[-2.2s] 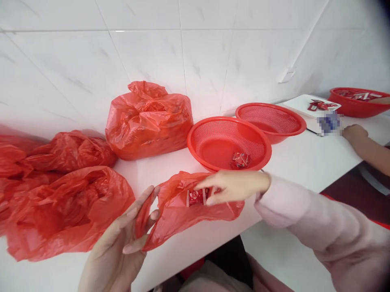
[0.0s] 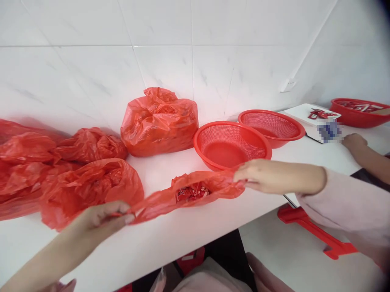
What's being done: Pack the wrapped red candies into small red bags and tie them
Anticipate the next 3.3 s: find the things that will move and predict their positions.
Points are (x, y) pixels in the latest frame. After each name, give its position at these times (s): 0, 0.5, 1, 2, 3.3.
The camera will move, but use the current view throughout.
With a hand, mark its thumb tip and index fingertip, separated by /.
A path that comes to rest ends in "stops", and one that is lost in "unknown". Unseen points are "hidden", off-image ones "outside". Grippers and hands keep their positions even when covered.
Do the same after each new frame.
small red plastic bag: (189, 193) (181, 225) (169, 220) (176, 207) (186, 239)
right hand: (242, 186)/(240, 189) (193, 163)/(182, 164) (185, 180)/(186, 179) (177, 175)/(166, 170) (171, 201)/(168, 200)

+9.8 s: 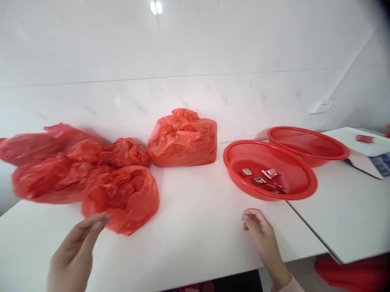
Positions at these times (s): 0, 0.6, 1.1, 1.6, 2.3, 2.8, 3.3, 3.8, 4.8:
small red plastic bag: hidden (124, 195) (124, 191) (186, 208) (191, 226) (196, 231) (198, 234) (200, 223) (208, 238)
right hand: (246, 214)/(247, 215) (128, 201)/(123, 200) (156, 161)/(157, 163) (211, 174)/(211, 177) (201, 221)/(200, 225) (190, 219)/(197, 218) (197, 219)/(204, 219) (234, 205)/(238, 201) (245, 233)/(235, 231)

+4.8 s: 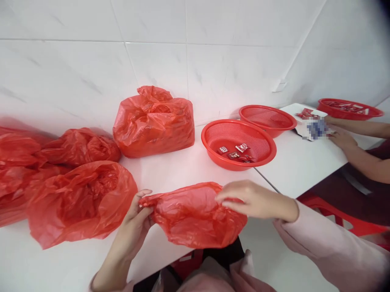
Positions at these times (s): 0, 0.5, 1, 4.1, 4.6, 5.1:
small red plastic bag: (195, 215) (203, 212) (210, 209) (198, 214) (192, 225) (174, 225)
bunch of wrapped red candies: (242, 153) (238, 154) (248, 155) (196, 207) (197, 207) (177, 221)
small red and white wrapped candy: (223, 149) (223, 149) (223, 149) (232, 144) hidden hidden
right hand: (226, 202)/(218, 203) (246, 162)/(235, 146) (248, 158)/(244, 153) (229, 147)/(232, 147) (214, 196)/(218, 200) (210, 157)/(208, 157)

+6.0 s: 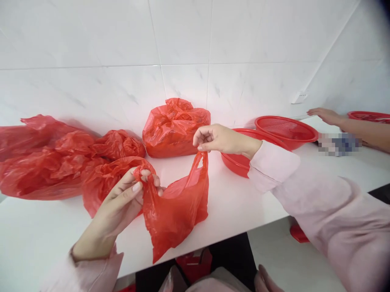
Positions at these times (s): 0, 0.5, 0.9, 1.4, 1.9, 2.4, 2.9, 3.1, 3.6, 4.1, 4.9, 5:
small red plastic bag: (175, 211) (174, 204) (175, 202) (175, 202) (181, 202) (188, 197) (187, 213) (183, 210) (186, 201) (191, 207) stops
left hand: (140, 183)/(145, 179) (147, 179)/(151, 167) (150, 177)/(154, 161) (192, 171)/(187, 173) (184, 154)/(177, 176) (193, 186)/(199, 188) (180, 180)/(190, 170) (163, 194)/(171, 190) (166, 200)/(173, 200) (178, 194)/(180, 188) (177, 198)/(179, 195) (174, 196)/(177, 191)
right hand: (199, 146)/(197, 143) (192, 138)/(188, 136) (193, 142)/(193, 141) (166, 161)/(167, 164) (187, 166)/(183, 161) (193, 160)/(186, 162) (193, 177)/(192, 185) (207, 178)/(210, 186) (206, 169)/(203, 175) (197, 185)/(196, 189) (202, 183)/(202, 188) (205, 179)/(207, 186)

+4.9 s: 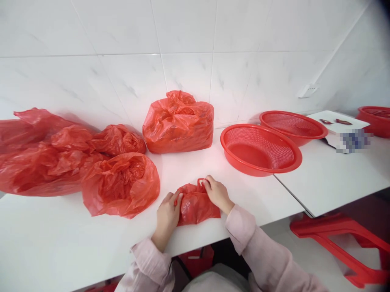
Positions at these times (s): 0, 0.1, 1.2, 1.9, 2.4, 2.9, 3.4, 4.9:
small red plastic bag: (196, 204) (195, 205) (188, 207) (194, 219) (186, 217) (186, 214) (195, 222) (207, 206)
left hand: (179, 196)/(182, 193) (176, 195)/(180, 189) (187, 192)/(192, 189) (183, 198)/(185, 192) (187, 200)/(189, 201) (180, 199)/(179, 200) (195, 196)/(198, 198) unknown
right hand: (205, 181)/(205, 185) (208, 177)/(210, 184) (196, 187)/(199, 186) (191, 192)/(187, 189) (195, 205)/(194, 204) (199, 201)/(196, 202) (191, 211)/(190, 194) (217, 201)/(218, 199)

